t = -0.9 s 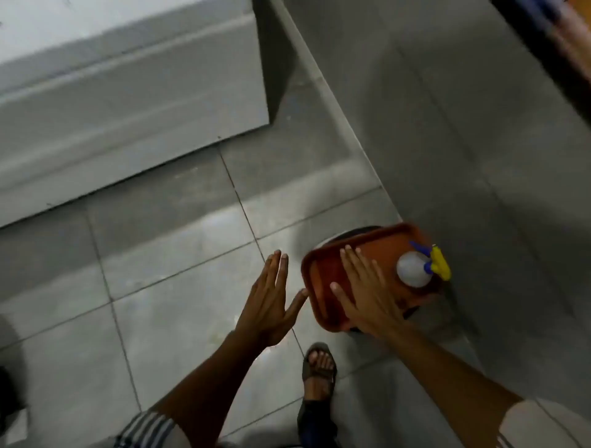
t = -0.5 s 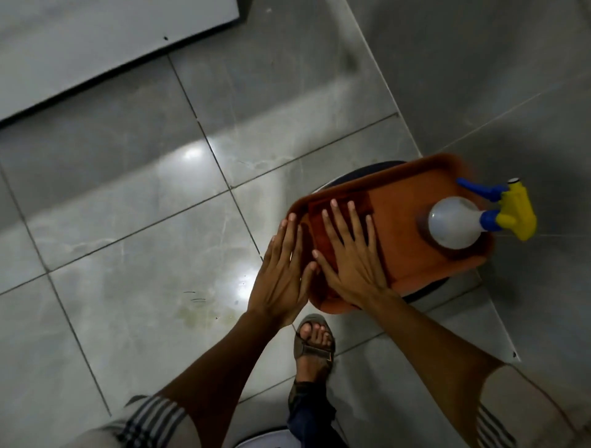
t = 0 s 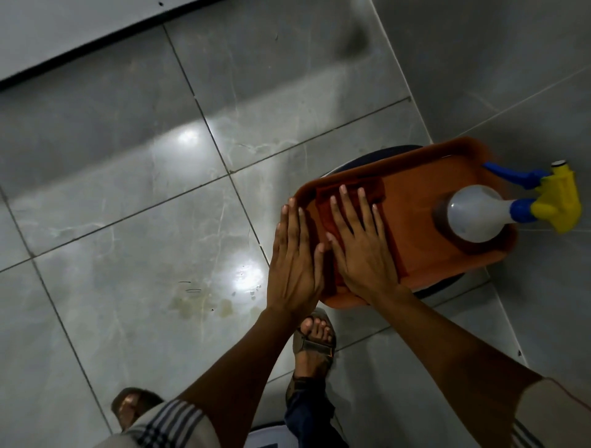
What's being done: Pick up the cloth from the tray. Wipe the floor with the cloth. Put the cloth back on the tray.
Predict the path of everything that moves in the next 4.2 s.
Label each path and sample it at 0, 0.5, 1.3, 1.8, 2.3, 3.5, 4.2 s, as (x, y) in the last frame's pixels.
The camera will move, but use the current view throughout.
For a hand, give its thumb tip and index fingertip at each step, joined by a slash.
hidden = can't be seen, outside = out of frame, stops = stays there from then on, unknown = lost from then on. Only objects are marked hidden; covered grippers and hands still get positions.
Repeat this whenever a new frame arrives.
red folded cloth: (357, 233) (335, 237) (208, 298) (207, 285) (220, 281) (219, 268) (248, 384)
left hand: (317, 244)/(295, 209) (233, 278)/(207, 247) (142, 326)/(126, 308) (143, 325)/(127, 306) (143, 325)/(126, 306) (144, 326)/(127, 306) (139, 360)/(131, 342)
right hand: (331, 231)/(339, 196) (348, 226)/(351, 197) (190, 302)/(197, 277) (188, 288)/(199, 263) (202, 283)/(216, 259) (203, 270)/(213, 247) (240, 362)/(231, 347)

